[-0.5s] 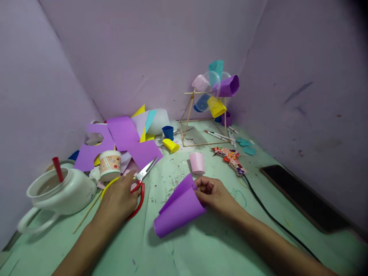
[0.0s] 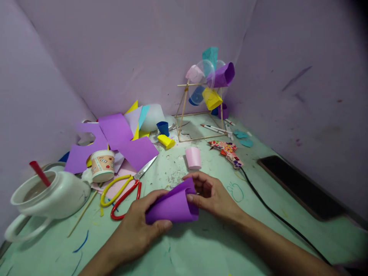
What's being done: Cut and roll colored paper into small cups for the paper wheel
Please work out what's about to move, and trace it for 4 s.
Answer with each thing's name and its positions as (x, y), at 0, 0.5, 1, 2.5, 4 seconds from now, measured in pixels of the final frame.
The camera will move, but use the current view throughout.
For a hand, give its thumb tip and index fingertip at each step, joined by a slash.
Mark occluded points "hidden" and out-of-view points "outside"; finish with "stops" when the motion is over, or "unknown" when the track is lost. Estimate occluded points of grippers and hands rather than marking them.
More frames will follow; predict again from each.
rolled purple paper cone: (174, 205) (183, 214) (210, 186) (183, 206) (182, 211)
left hand: (174, 219)/(170, 194) (176, 227)/(176, 200) (142, 190)/(152, 189) (146, 197)/(152, 187) (177, 223)/(173, 201)
right hand: (187, 200)/(185, 186) (195, 197)/(191, 198) (205, 179)/(207, 179) (207, 200)/(196, 203) (196, 196)/(189, 196)

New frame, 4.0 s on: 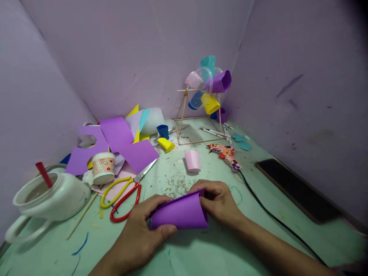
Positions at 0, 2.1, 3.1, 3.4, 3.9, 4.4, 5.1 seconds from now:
rolled purple paper cone: (182, 212) (199, 194) (199, 187) (202, 189) (190, 192) (213, 177) (218, 174)
scissors with red and yellow handles: (132, 186) (151, 203) (169, 195) (179, 194) (169, 194) (177, 200) (179, 205)
left hand: (177, 224)/(173, 203) (149, 206)/(157, 188) (190, 191)/(180, 186) (206, 198)/(186, 183) (192, 202)/(177, 179) (184, 205)/(182, 189) (169, 214)/(175, 198)
right hand: (195, 198)/(189, 198) (210, 181)/(206, 179) (214, 197)/(200, 199) (211, 203)/(201, 209) (208, 211)/(207, 164) (219, 168)/(214, 157) (230, 162)/(213, 157)

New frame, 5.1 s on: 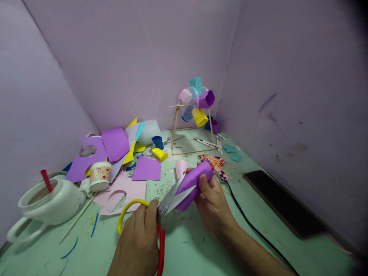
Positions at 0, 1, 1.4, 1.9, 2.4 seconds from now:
rolled purple paper cone: (194, 184) (194, 184) (194, 184) (189, 231) (187, 241)
scissors with red and yellow handles: (159, 212) (161, 210) (145, 200) (127, 183) (124, 188)
left hand: (151, 221)/(159, 206) (152, 222)/(162, 206) (145, 204)/(149, 193) (139, 189)/(137, 175) (160, 220)/(171, 211)
right hand: (202, 173)/(194, 168) (204, 172)/(198, 167) (205, 170)/(198, 168) (174, 202)/(167, 211) (171, 212)/(166, 241)

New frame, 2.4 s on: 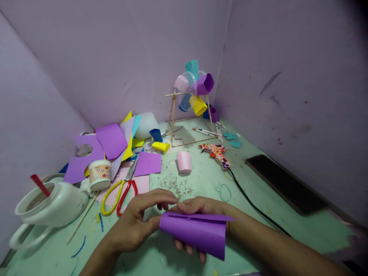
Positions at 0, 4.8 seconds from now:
rolled purple paper cone: (195, 232) (172, 159)
left hand: (166, 215)/(177, 204) (162, 162)/(170, 156)

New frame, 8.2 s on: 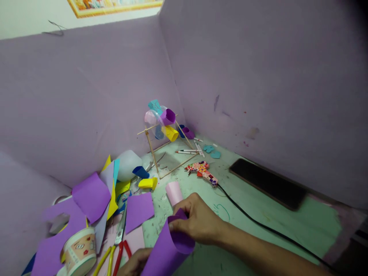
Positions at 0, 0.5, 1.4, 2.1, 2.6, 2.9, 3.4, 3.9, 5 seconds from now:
rolled purple paper cone: (169, 248) (164, 265) outside outside (167, 270) (164, 265) (155, 256) (148, 275) (158, 237)
right hand: (168, 228)/(178, 233) (171, 231)/(169, 238) (177, 242)/(169, 255) (173, 251)/(163, 261) (170, 256)/(162, 251) (170, 252)/(170, 255) (171, 242)/(155, 243) (166, 270)/outside (161, 234)/(169, 233)

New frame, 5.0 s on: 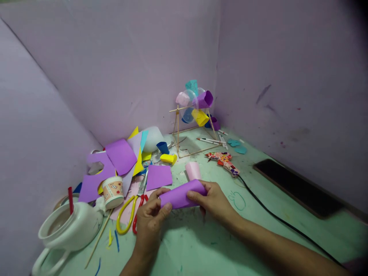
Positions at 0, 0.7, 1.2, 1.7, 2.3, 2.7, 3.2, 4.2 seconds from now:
rolled purple paper cone: (182, 195) (183, 190) (182, 191) (181, 200) (188, 204) (189, 221) (189, 194) (194, 216)
left hand: (171, 202)/(170, 213) (158, 198)/(159, 191) (149, 193)/(153, 189) (176, 215)/(175, 196) (190, 210)/(185, 198) (178, 209)/(171, 185) (182, 209)/(175, 192) (137, 214)/(140, 205)
right hand: (186, 194)/(190, 196) (188, 187)/(187, 185) (186, 188)/(186, 185) (183, 206)/(186, 203) (181, 231)/(176, 192) (184, 226)/(175, 209) (188, 197)/(182, 191) (182, 214)/(179, 198)

